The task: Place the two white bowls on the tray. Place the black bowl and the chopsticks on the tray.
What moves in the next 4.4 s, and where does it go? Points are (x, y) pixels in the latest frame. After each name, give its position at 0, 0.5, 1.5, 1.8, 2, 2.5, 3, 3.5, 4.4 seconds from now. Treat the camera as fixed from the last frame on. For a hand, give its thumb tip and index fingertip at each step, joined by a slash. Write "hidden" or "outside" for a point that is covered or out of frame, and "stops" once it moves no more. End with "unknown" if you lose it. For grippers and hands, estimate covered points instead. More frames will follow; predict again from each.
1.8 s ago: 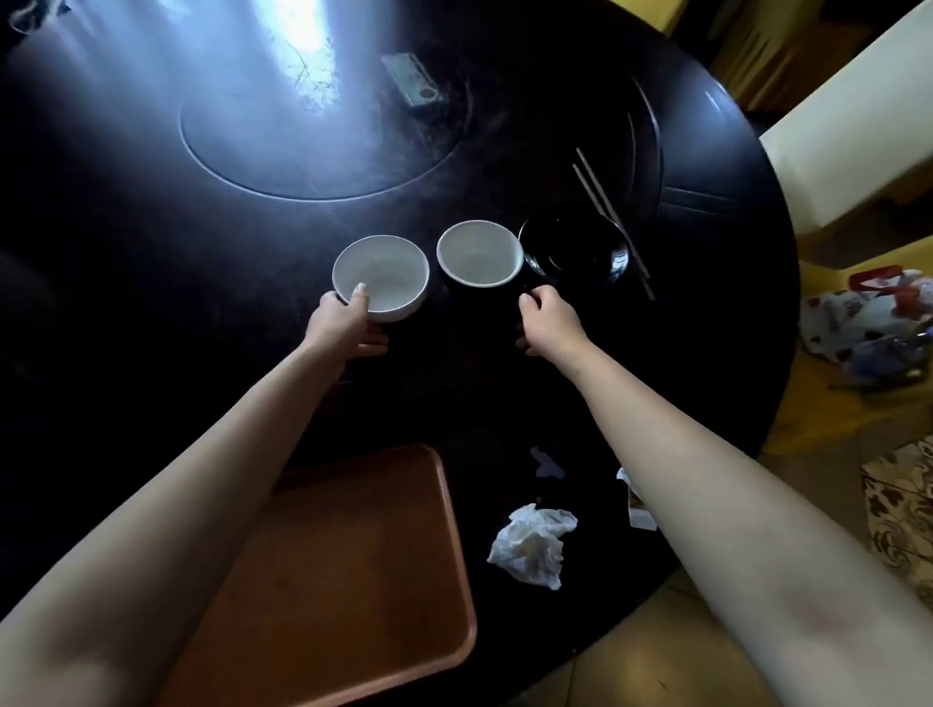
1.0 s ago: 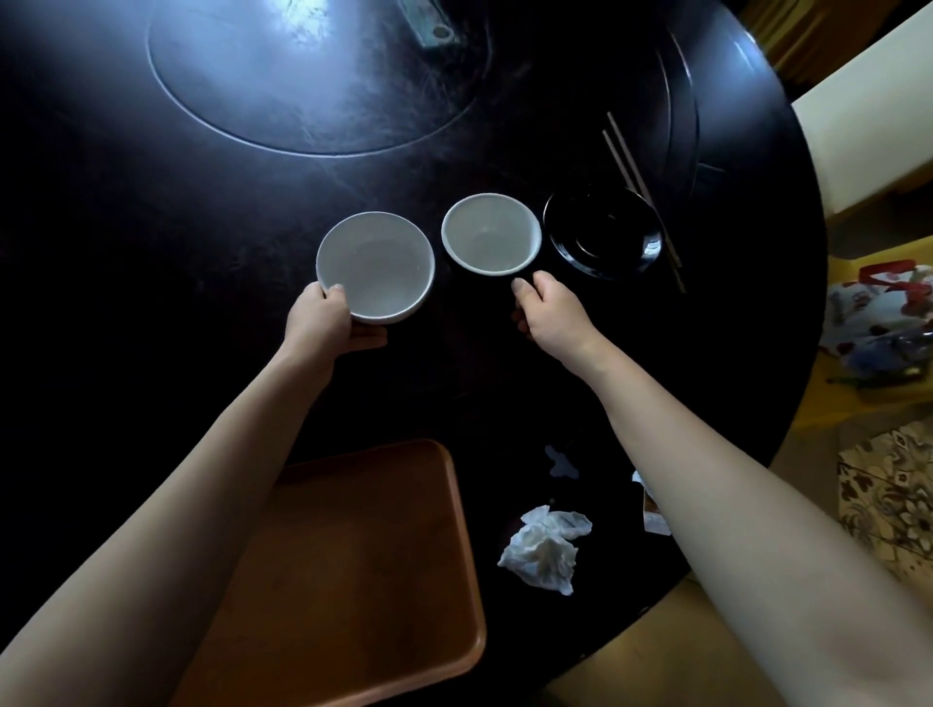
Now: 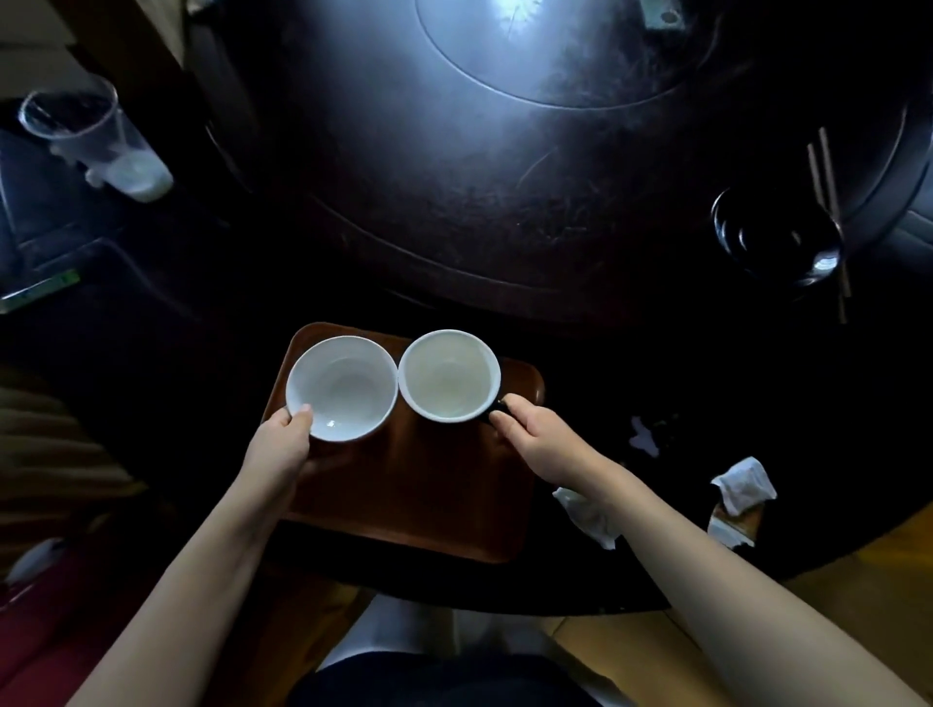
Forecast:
shallow black bowl: (776, 236) (776, 236) (776, 236) (778, 234) (767, 236) (756, 237) (693, 265) (573, 302) (482, 266)
pair of dark chopsticks: (831, 223) (831, 223) (831, 223) (831, 223) (838, 218) (832, 214) (808, 246) (697, 164) (624, 60)
left hand: (306, 404)/(315, 404) (302, 401)/(314, 406) (677, 291)/(674, 307) (741, 245)/(707, 243) (749, 238)/(715, 233) (714, 235)/(708, 220) (647, 262)/(655, 247) (523, 309)/(532, 292) (436, 276)/(439, 259)
right hand: (489, 413)/(505, 433) (492, 379)/(497, 371) (784, 359)/(777, 356) (875, 310)/(891, 312) (845, 287)/(872, 276) (853, 292)/(855, 284) (822, 332)/(816, 331) (688, 264)/(675, 253) (593, 159)/(586, 169)

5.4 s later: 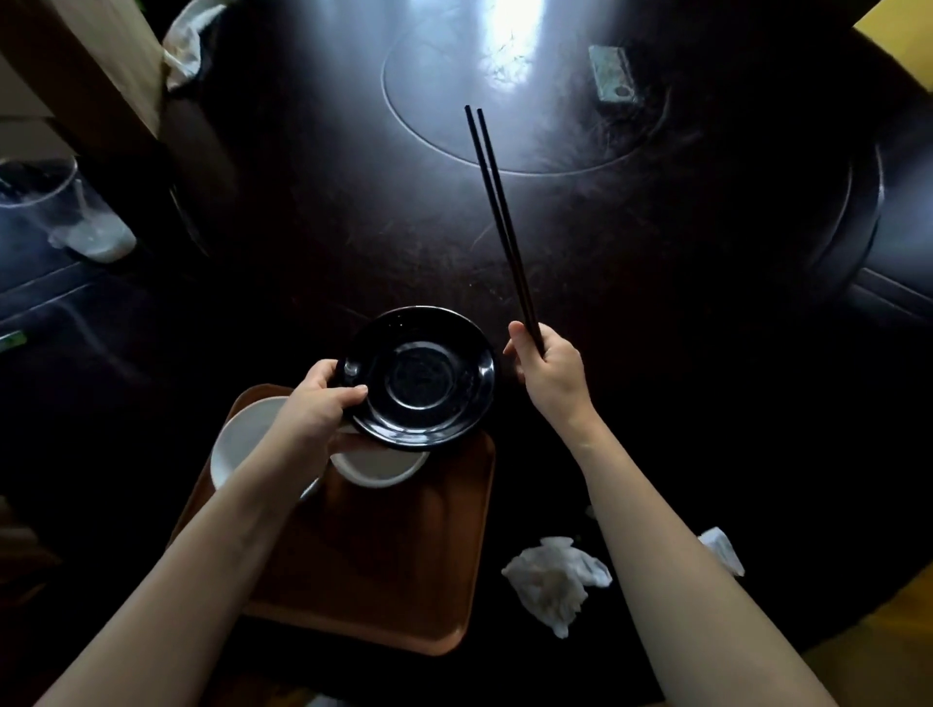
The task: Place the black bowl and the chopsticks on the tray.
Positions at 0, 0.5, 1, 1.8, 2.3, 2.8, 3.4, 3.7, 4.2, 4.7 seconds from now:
black cup with white inside: (379, 462) (379, 462) (379, 462) (379, 462) (379, 462) (379, 436) (371, 415) (355, 426) (390, 462) (404, 463)
shallow black bowl: (417, 376) (310, 517) (193, 609) (193, 571) (328, 591) (441, 574) (459, 535) (417, 488) (420, 513) (405, 530)
pair of dark chopsticks: (506, 233) (389, 444) (265, 597) (241, 659) (174, 653) stops
left hand: (366, 387)/(370, 368) (259, 527)/(264, 500) (141, 608)/(148, 584) (142, 567)/(156, 539) (287, 572)/(300, 544) (376, 468)/(385, 477) (341, 452)/(352, 462) (321, 462)/(329, 476) (354, 491)/(366, 505) (366, 489)/(379, 498)
right hand: (512, 323)/(510, 354) (475, 490)/(460, 473) (413, 586)/(419, 547) (370, 612)/(364, 577) (421, 564)/(419, 571) (517, 577)/(514, 620) (531, 546)/(528, 587) (473, 477)/(471, 508) (480, 495)/(471, 497) (434, 574)/(452, 546)

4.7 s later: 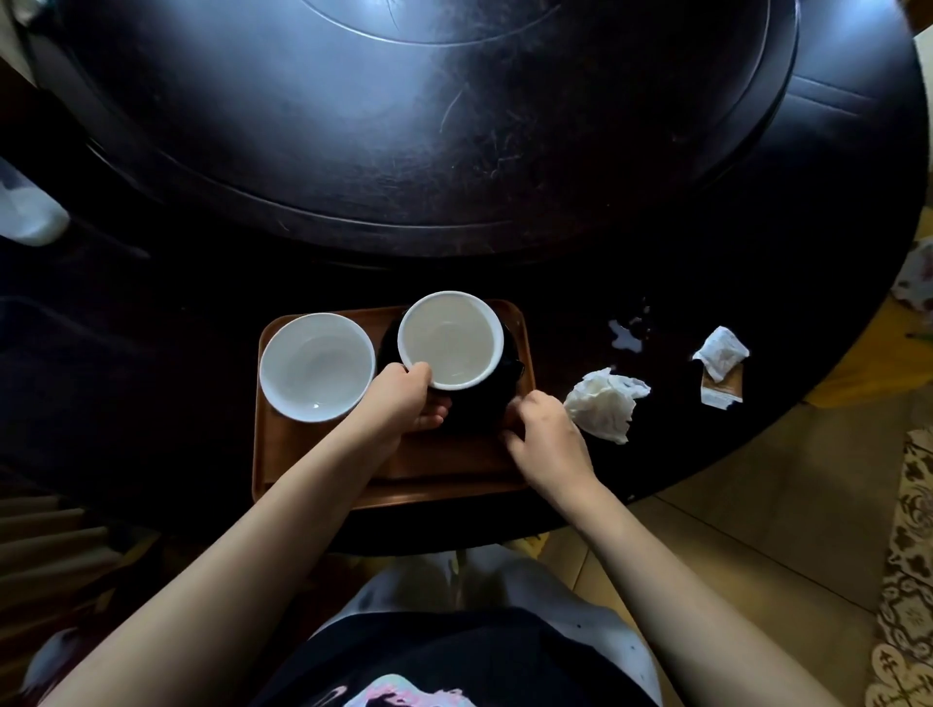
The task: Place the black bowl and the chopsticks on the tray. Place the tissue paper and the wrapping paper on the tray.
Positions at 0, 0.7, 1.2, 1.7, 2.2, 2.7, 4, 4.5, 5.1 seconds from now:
shallow black bowl: (469, 396) (469, 396) (474, 393) (451, 393) stops
crumpled white tissue: (601, 405) (601, 405) (601, 405) (601, 405) (623, 413) (616, 426) (429, 477) (397, 474) (374, 454)
small twisted white tissue: (631, 386) (631, 386) (631, 386) (631, 386) (632, 390) (623, 398) (437, 435) (410, 432) (398, 425)
white and brown paper wrapper: (722, 367) (722, 367) (722, 367) (722, 367) (718, 365) (710, 374) (505, 441) (490, 442) (500, 439)
left hand: (423, 374)/(436, 379) (424, 387)/(440, 394) (445, 387)/(458, 390) (495, 392)/(501, 407) (620, 412)/(623, 369) (620, 421)/(619, 414) (455, 470)/(443, 449) (414, 460)/(411, 445) (372, 473)/(351, 424)
right hand: (504, 429)/(510, 406) (504, 473)/(497, 458) (502, 388)/(512, 383) (552, 377)/(546, 371) (744, 355)/(769, 363) (723, 360)/(744, 352) (515, 437)/(526, 450) (504, 442)/(512, 433) (397, 495)/(404, 465)

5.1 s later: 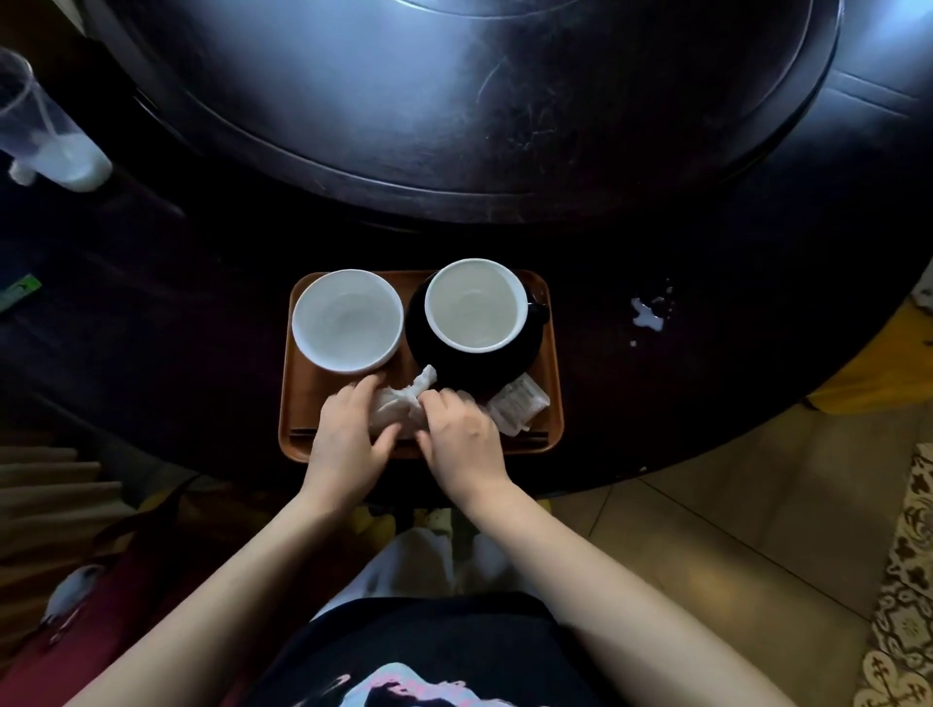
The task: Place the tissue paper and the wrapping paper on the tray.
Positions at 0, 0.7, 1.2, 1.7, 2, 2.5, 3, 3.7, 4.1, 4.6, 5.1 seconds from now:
crumpled white tissue: (397, 410) (411, 393) (504, 393) (630, 385) (720, 312) (675, 262) (636, 308) (666, 271) (606, 335) (642, 374) (651, 377)
small twisted white tissue: (421, 383) hidden hidden (403, 402) stops
left hand: (395, 426)/(377, 378) (406, 416)/(404, 363) (485, 381)/(493, 383) (636, 370)/(632, 361) (631, 380)/(620, 330) (625, 409)/(596, 375) (625, 409)/(597, 370) (634, 411)/(598, 370) stops
right hand: (417, 449)/(425, 421) (432, 380)/(431, 377) (544, 376)/(547, 353) (647, 385)/(640, 380) (744, 304)/(741, 299) (682, 281)/(684, 258) (658, 322)/(649, 301) (692, 276)/(679, 261) (636, 337)/(612, 325) (674, 373)/(653, 362) (671, 379)/(658, 367)

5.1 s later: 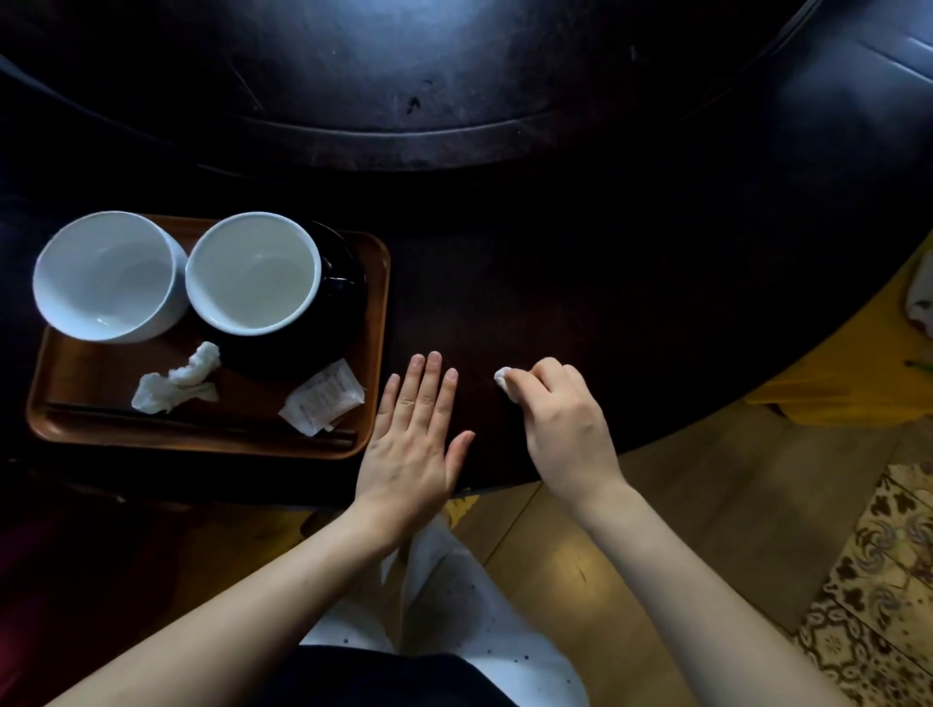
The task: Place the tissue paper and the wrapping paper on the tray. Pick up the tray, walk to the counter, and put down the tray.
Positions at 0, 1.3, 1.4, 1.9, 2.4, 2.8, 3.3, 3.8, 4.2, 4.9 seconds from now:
crumpled white tissue: (504, 380) (463, 360) (473, 379) (525, 465) (558, 414) (501, 467) (390, 389) (228, 390) (214, 376) (218, 390)
left hand: (466, 425)/(442, 367) (467, 425)/(439, 365) (467, 425)/(439, 365) (468, 425)/(439, 368) (468, 425)/(439, 369) (468, 430)/(442, 375) (310, 441)/(325, 427) (12, 365)/(12, 336) (50, 325)/(50, 298) (63, 295)/(58, 309)
right hand: (515, 388)/(508, 371) (482, 370)/(469, 357) (492, 389)/(474, 377) (550, 470)/(531, 471) (581, 433)/(564, 419) (517, 478)/(501, 470) (378, 392)/(378, 380) (224, 403)/(213, 397) (201, 400)/(184, 385) (366, 338)/(389, 342)

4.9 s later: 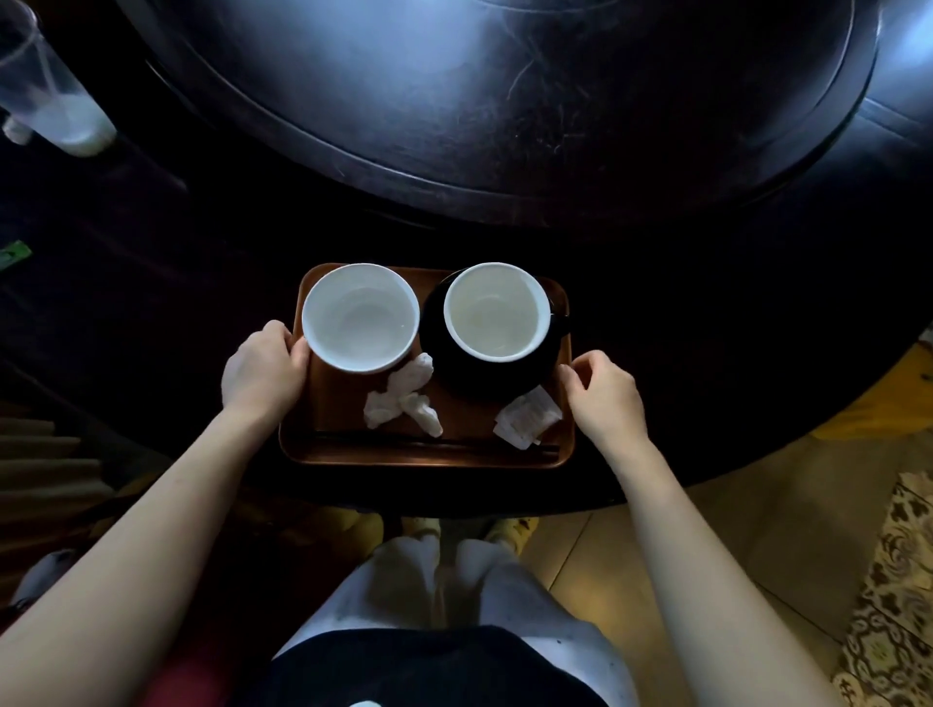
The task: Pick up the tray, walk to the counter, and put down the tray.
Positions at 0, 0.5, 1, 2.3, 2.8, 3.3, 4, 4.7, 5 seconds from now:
white bowl: (360, 318) (360, 318) (364, 304) (630, 185) outside outside hidden hidden hidden
black cup with white inside: (497, 312) (497, 312) (512, 303) (862, 268) outside outside hidden hidden hidden
shallow black bowl: (493, 366) (493, 366) (505, 363) (766, 346) outside outside hidden hidden hidden
pair of dark chopsticks: (430, 445) (430, 445) (431, 440) (636, 434) outside outside outside hidden hidden
crumpled white tissue: (421, 414) (421, 414) (427, 410) (620, 369) (878, 637) outside outside hidden hidden
small twisted white tissue: (397, 391) (397, 391) (401, 384) (610, 324) outside outside outside hidden hidden
white and brown paper wrapper: (528, 417) (528, 417) (538, 416) (784, 460) outside outside outside hidden hidden
brown rectangular tray: (429, 367) (432, 367) (436, 362) (670, 335) outside outside hidden hidden hidden
left hand: (301, 336)/(288, 348) (296, 332)/(285, 347) (295, 322)/(292, 328) (509, 206)/(520, 184) (826, 400)/(828, 392) outside unknown
right hand: (567, 364)/(575, 368) (564, 352)/(573, 364) (582, 345)/(580, 360) (922, 381)/(884, 394) outside outside unknown

